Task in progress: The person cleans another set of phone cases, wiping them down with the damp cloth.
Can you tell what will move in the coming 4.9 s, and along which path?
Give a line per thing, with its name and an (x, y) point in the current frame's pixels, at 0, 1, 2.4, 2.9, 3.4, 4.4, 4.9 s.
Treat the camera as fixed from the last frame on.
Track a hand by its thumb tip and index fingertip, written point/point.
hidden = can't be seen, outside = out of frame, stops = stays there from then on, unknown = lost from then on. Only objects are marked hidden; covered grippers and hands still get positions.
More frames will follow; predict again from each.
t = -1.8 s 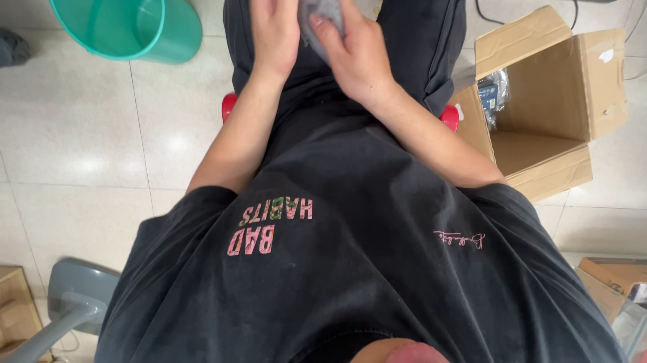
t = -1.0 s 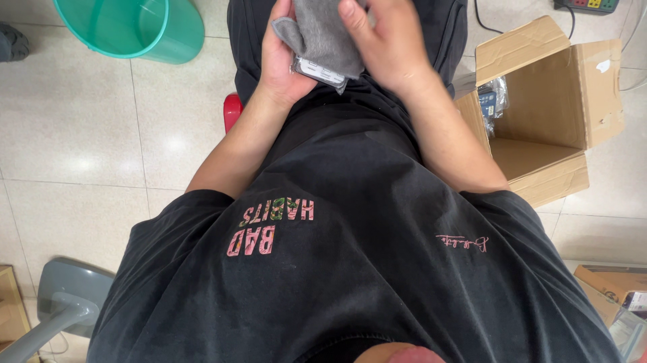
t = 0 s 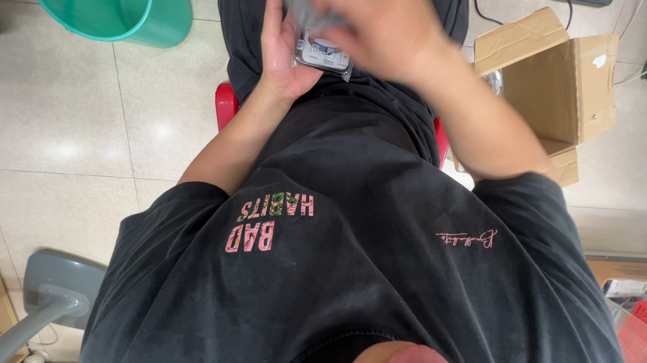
gray cleaning cloth: (315, 14) (318, 54) hidden outside outside (393, 57) (395, 72)
packaged phone cases with white insert: (323, 45) hidden (395, 60) (420, 39) stops
left hand: outside/(318, 4) outside/(318, 10) (406, 41)/(393, 33) outside (396, 29)/(385, 16) (369, 122)/(371, 83) (371, 108)/(366, 107)
right hand: (325, 36)/(327, 18) (351, 35)/(353, 19) unknown

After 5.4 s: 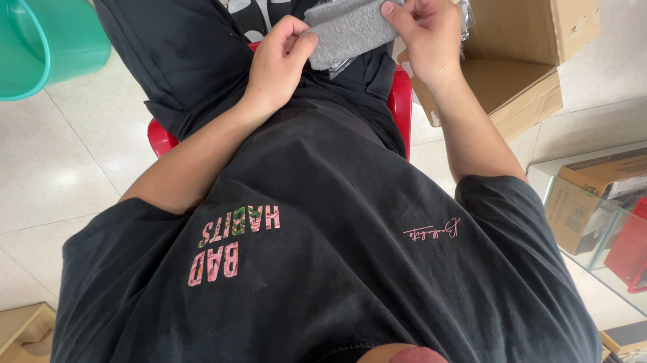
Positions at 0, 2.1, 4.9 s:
gray cleaning cloth: (349, 33) outside hidden
packaged phone cases with white insert: (344, 65) (319, 1) outside
left hand: (315, 43)/(310, 53) outside outside
right hand: (387, 9)/(415, 39) outside unknown

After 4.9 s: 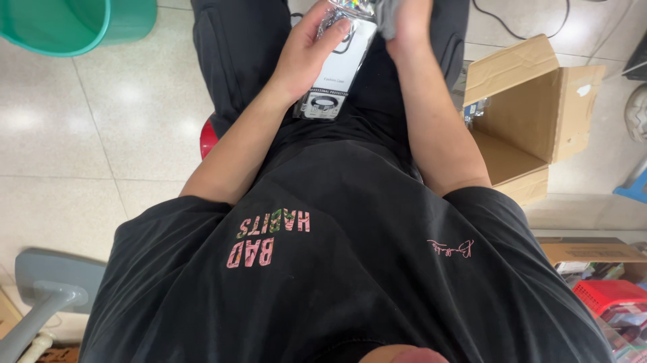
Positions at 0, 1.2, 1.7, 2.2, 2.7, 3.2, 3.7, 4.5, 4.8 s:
gray cleaning cloth: hidden (353, 21) (323, 43) (399, 6) (395, 27) outside outside outside outside
packaged phone cases with white insert: (339, 61) (328, 7) (334, 16) (341, 28) outside outside outside hidden hidden

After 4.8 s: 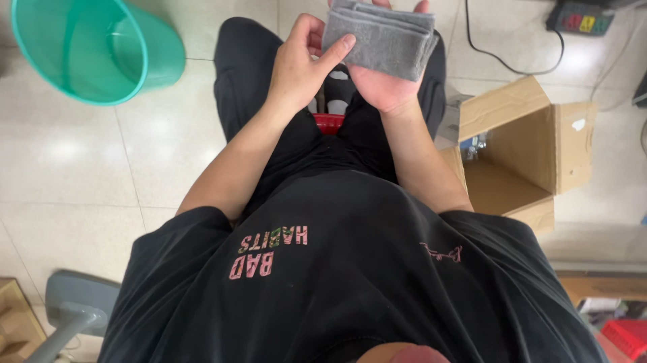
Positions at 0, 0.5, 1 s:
gray cleaning cloth: (379, 40) (327, 26) (328, 21)
left hand: (353, 47)/(332, 46) (311, 20)/(294, 20) outside
right hand: (428, 11)/(383, 6) (392, 16)/(342, 7) (343, 40)/(347, 17)

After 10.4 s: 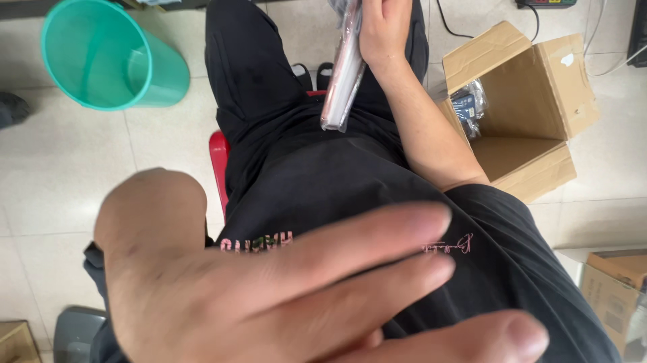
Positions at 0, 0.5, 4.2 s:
gray cleaning cloth: (339, 8) hidden (367, 31)
packaged pink glitter phone cases: (344, 69) (340, 65) (314, 57)
left hand: (296, 345)/(356, 291) (331, 80)/(336, 63) (298, 25)/(310, 18)
right hand: outside/(378, 15) outside/(366, 15) outside

